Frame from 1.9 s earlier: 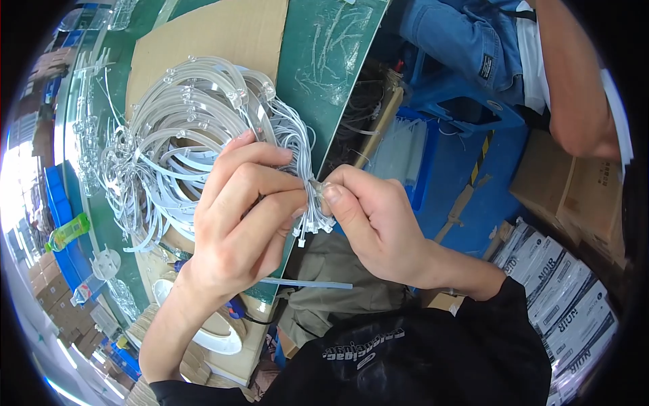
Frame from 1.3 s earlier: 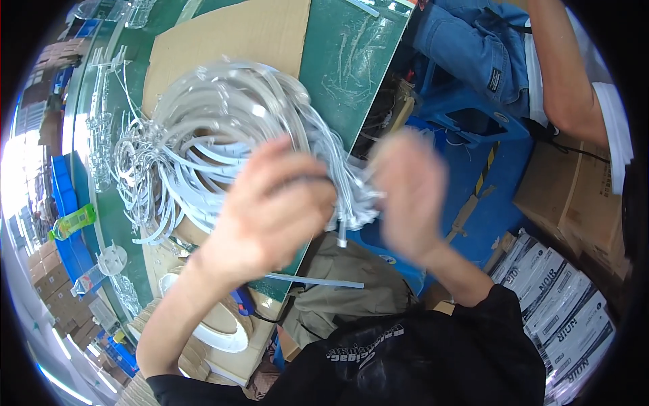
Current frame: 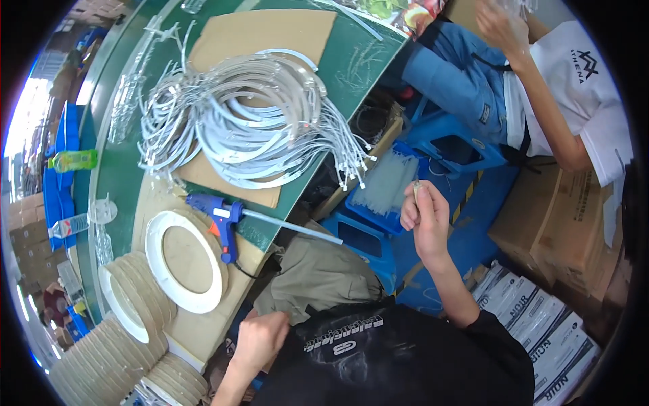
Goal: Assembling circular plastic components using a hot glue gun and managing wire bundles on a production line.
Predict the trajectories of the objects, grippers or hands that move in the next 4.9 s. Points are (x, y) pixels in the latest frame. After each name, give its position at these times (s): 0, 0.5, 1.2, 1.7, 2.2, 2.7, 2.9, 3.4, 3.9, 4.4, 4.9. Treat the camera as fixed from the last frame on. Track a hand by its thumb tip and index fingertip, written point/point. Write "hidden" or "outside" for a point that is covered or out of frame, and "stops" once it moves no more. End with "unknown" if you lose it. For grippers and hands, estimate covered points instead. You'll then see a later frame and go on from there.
bundle of curved white LED strips with wires: (241, 122) (241, 122) (230, 102) (263, 75) (268, 75) (244, 89) (244, 89) (244, 89) (244, 89) (240, 101) (215, 107)
small piece of clear tape: (417, 189) (361, 121) (246, 16) hidden hidden hidden hidden hidden hidden hidden hidden
left hand: (285, 330)/(284, 325) (315, 339)/(314, 325) (302, 327)/(300, 313) (292, 324)/(289, 311) (288, 323)/(285, 311) (294, 322)/(293, 311) unknown
right hand: (419, 186)/(406, 194) (364, 127)/(358, 112) (216, 112)/(223, 74) (247, 55)/(252, 32) (296, 49)/(298, 22) (258, 26)/(270, 15) (292, 30)/(301, 19) (207, 5)/(221, 5) outside (228, 69)/(243, 48) (229, 9)/(247, 0)

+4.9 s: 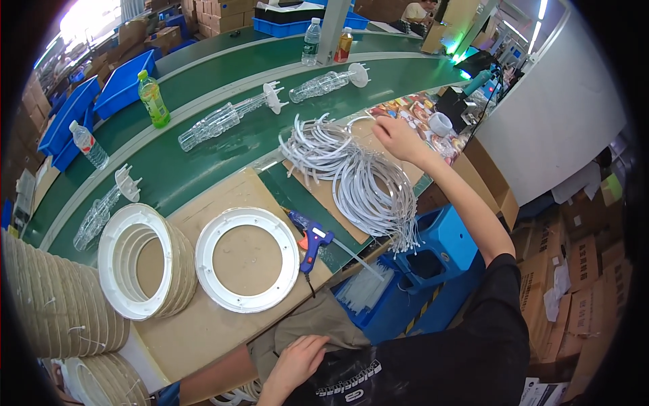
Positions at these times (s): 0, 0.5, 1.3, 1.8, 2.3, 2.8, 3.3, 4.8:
curved white LED strip with wire: hidden hidden (359, 221) (269, 311) (265, 323) (234, 343) (279, 340) (260, 244)
left hand: (324, 353)/(326, 339) (326, 352)/(328, 339) (309, 355)/(308, 334) (276, 326)/(262, 316) (256, 336)/(255, 323) (229, 308)/(224, 293) (260, 348)/(260, 336) (206, 249)/(206, 239)
right hand: (375, 128)/(381, 129) (371, 134)/(373, 133) (353, 185)/(325, 189) (274, 315)/(273, 302) (323, 304)/(308, 292) (307, 313)/(290, 292) (288, 324)/(279, 282) (278, 274)/(268, 262)

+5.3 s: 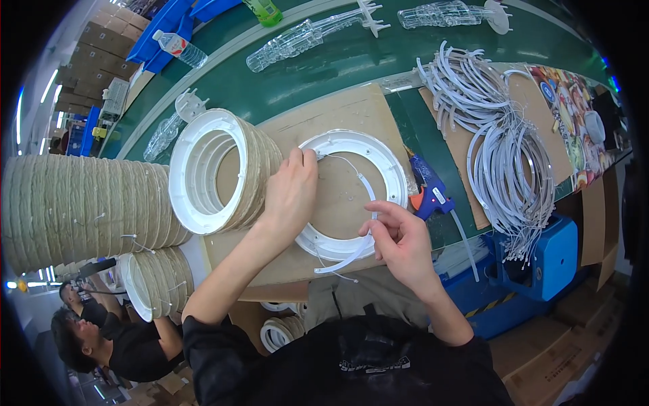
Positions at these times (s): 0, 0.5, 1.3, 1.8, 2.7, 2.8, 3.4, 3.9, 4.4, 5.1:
curved white LED strip with wire: (365, 184) (363, 185) (363, 185) (362, 185) (362, 181) (364, 181) (364, 186) (352, 180) stops
white plastic ring housing: (347, 195) (346, 194) (344, 195) (345, 194) (343, 195) (344, 194) (339, 217) (346, 224) stops
left hand: (301, 179)/(303, 163) (301, 173)/(305, 157) (298, 172)/(302, 158) (298, 174)/(303, 159) (296, 180)/(299, 164) (303, 193)/(302, 166) (327, 255)/(310, 217) (319, 238)/(304, 207) (320, 239)/(309, 218) (319, 237)/(306, 222)
right hand: (373, 225)/(366, 207) (371, 225)/(364, 208) (372, 225)/(363, 208) (372, 225)/(363, 208) (375, 225)/(367, 202) (376, 226)/(368, 202) (392, 214)/(385, 195) (387, 206)/(383, 188) (384, 202)/(382, 182) (383, 206)/(379, 188)

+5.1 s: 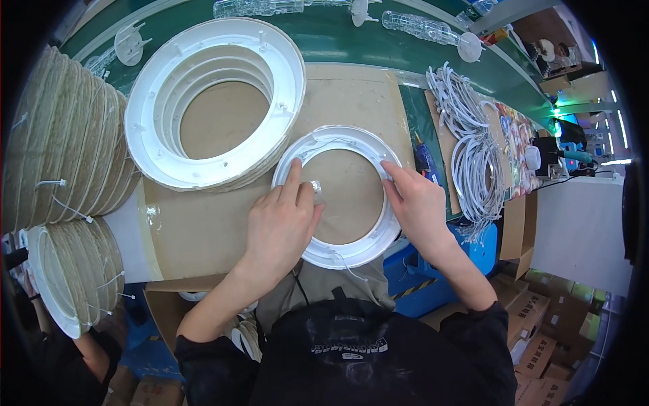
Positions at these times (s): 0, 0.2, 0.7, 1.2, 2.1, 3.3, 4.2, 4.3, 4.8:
curved white LED strip with wire: (363, 150) (362, 150) (362, 150) (361, 150) (359, 150) (350, 143) stops
left hand: (315, 210)/(304, 191) (315, 211)/(304, 190) (312, 241)/(317, 190) (301, 245)/(316, 188) (301, 243)/(313, 189) (303, 243)/(320, 182) stops
right hand: (389, 183)/(388, 166) (387, 188)/(387, 169) (390, 220)/(386, 176) (397, 208)/(387, 189) (399, 202)/(387, 185) (383, 214)/(365, 177) (390, 227)/(375, 173) (390, 225)/(371, 175) (390, 221)/(361, 169)

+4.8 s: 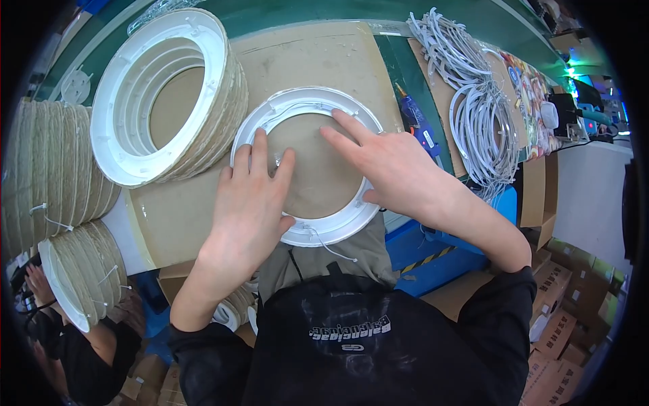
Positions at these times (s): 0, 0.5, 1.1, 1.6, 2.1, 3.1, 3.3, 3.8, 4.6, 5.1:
blue hot glue gun: (418, 126) (418, 126) (418, 126) (418, 126) (435, 133) (478, 163) (532, 183) (355, 127) (317, 130) (317, 131)
left hand: (280, 218)/(288, 152) (277, 219)/(285, 156) (267, 211)/(284, 150) (257, 195)/(275, 148) (397, 212)/(411, 168) (272, 226)/(285, 213) (224, 206)/(228, 198) (231, 195)/(235, 187) (236, 195)/(237, 187) unknown
right hand: (377, 188)/(333, 132) (373, 180)/(333, 129) (376, 186)/(338, 137) (377, 180)/(356, 143) (427, 201)/(422, 172) (467, 182)/(454, 165) (520, 202)/(502, 180) (361, 167)/(364, 129) (337, 146)/(337, 151) (338, 147)/(338, 149)

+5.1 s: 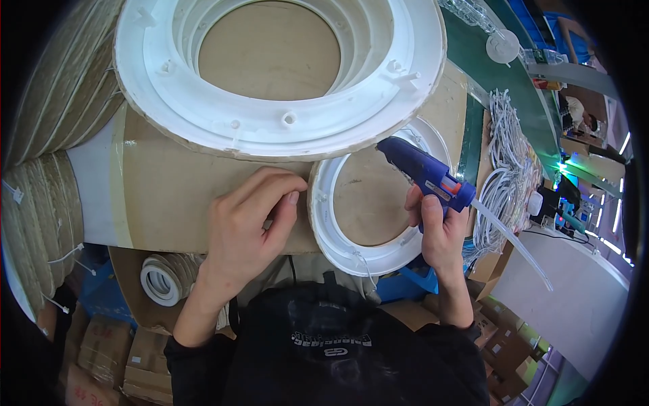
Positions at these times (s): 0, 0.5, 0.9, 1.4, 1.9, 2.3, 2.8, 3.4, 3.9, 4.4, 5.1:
blue hot glue gun: (432, 177) (434, 177) (434, 179) (418, 234) (396, 228) (398, 225) (402, 225) (414, 225) (421, 260) (413, 258) (416, 253)
right hand: (427, 193)/(414, 188) (428, 196)/(415, 195) (427, 199)/(415, 194) (414, 259)/(399, 227) (388, 254)/(382, 242) (390, 249)/(384, 243) (401, 246)/(387, 232) (412, 248)/(397, 232) (421, 275)/(412, 241) (416, 272)/(408, 240) (420, 266)/(410, 235)

